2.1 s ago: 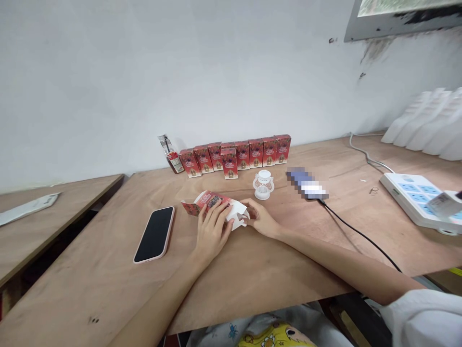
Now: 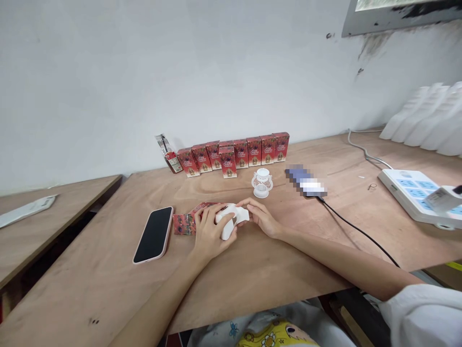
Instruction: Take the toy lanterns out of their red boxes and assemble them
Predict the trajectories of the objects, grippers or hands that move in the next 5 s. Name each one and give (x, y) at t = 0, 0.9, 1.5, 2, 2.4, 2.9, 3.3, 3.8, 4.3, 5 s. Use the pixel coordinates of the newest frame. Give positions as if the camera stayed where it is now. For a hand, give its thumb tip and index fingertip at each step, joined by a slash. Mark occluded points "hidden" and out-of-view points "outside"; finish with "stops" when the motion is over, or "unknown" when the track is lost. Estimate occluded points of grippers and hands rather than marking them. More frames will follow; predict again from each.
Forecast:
red lantern box: (217, 218) (216, 219) (220, 220) (220, 214) (225, 215) (230, 210) stops
white toy lantern: (261, 182) (261, 182) (261, 182) (261, 182) (261, 182) (274, 169) (226, 183) (223, 190) (230, 197) (231, 204)
left hand: (233, 226)/(234, 216) (235, 227)/(234, 217) (243, 236)/(240, 227) (219, 213)/(200, 191) (232, 226)/(206, 209) (234, 225)/(209, 206) (234, 226)/(209, 207) (233, 226)/(206, 203) (234, 226)/(217, 197) (232, 226)/(222, 201)
right hand: (246, 207)/(239, 208) (237, 221)/(241, 215) (241, 234)/(230, 206) (233, 242)/(223, 238) (255, 195)/(262, 176) (282, 163)/(275, 154) (225, 180)/(238, 150) (222, 205)/(217, 176) (229, 205)/(228, 203) (230, 180)/(232, 175)

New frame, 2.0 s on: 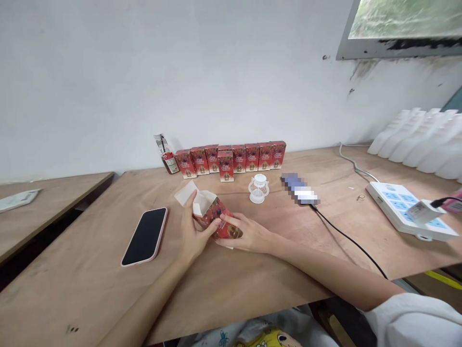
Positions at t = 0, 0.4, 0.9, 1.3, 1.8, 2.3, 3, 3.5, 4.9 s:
red lantern box: (217, 217) (222, 219) (226, 215) (226, 219) (225, 220) (227, 218) (226, 217) (228, 219) (227, 220)
white toy lantern: (258, 189) (258, 189) (272, 176) (226, 186) (222, 194) (228, 201) (229, 207) hidden hidden
left hand: (216, 216)/(198, 193) (228, 230)/(204, 211) (230, 229)/(207, 209) (230, 230)/(206, 209) (228, 230)/(203, 206) (229, 230)/(215, 200) (228, 230)/(220, 204) (228, 230)/(222, 207) (225, 226)/(211, 207)
right hand: (228, 247)/(218, 242) (252, 200)/(260, 181) (281, 171)/(274, 161) (226, 183)/(239, 155) (220, 209)/(217, 179) (227, 208)/(226, 207) (230, 184)/(232, 179) (218, 191)/(221, 171) (224, 221)/(207, 210)

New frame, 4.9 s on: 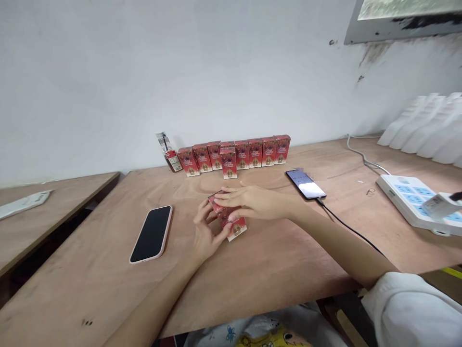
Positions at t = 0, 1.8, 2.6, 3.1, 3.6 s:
red lantern box: (231, 218) (241, 161) (241, 162) (238, 162) (237, 162)
red lantern box: (188, 161) hidden (189, 164) (187, 168) (196, 169)
right hand: (228, 218)/(211, 207) (241, 173)/(249, 159) (260, 161)/(264, 148) (239, 179)/(242, 162) (236, 175)/(242, 162)

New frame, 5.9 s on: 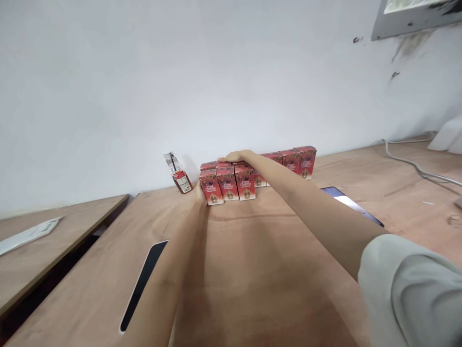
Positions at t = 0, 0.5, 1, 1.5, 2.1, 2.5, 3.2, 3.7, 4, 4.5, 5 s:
red lantern box: hidden hidden (214, 194) (212, 192) (214, 194) (212, 194) (241, 203) (251, 212) (252, 221) (250, 221) (244, 218)
red lantern box: (291, 162) (291, 162) (291, 162) (291, 167) (266, 185) (262, 183) (264, 178) stops
red lantern box: (307, 162) (307, 162) (307, 162) (305, 166) (285, 184) (280, 183) (282, 174) stops

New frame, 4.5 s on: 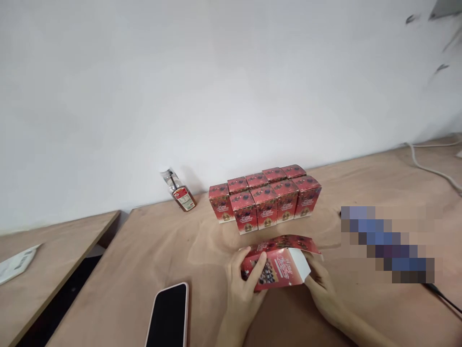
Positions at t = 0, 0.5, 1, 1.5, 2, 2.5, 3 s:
red lantern box: (278, 266) (265, 247) (278, 262) (276, 261) (233, 240) (240, 299) (263, 316)
gold toy lantern: hidden hidden hidden (316, 224) (322, 254) (326, 259) (326, 259)
left hand: (264, 275)/(265, 256) (264, 271)/(239, 241) (269, 272)/(247, 237) (264, 265)/(246, 243) (228, 249)/(231, 240) (252, 278)/(251, 270) (260, 287)/(263, 271)
right hand: (296, 270)/(289, 255) (296, 260)/(286, 255) (296, 256)/(291, 255) (353, 216)/(349, 222) (342, 241)/(332, 235) (284, 314)/(291, 292) (273, 321)/(290, 308)

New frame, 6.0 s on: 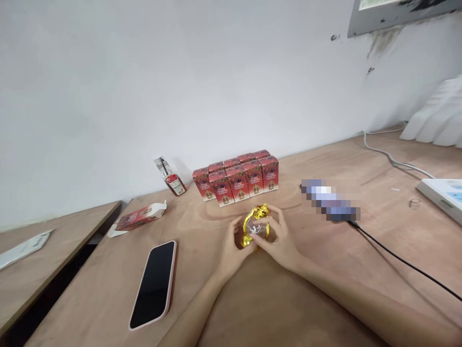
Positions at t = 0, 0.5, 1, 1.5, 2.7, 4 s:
gold toy lantern: (256, 226) (240, 225) (242, 229) (245, 228) (249, 231) (255, 235)
left hand: (256, 242)/(245, 220) (245, 232)/(232, 223) (241, 230)/(233, 225) (246, 234)/(236, 228) (242, 231)/(238, 227) (246, 234)/(244, 233)
right hand: (255, 232)/(254, 224) (258, 224)/(256, 230) (261, 217)/(261, 227) (266, 221)/(264, 227) (258, 224)/(257, 220) (265, 223)/(265, 221)

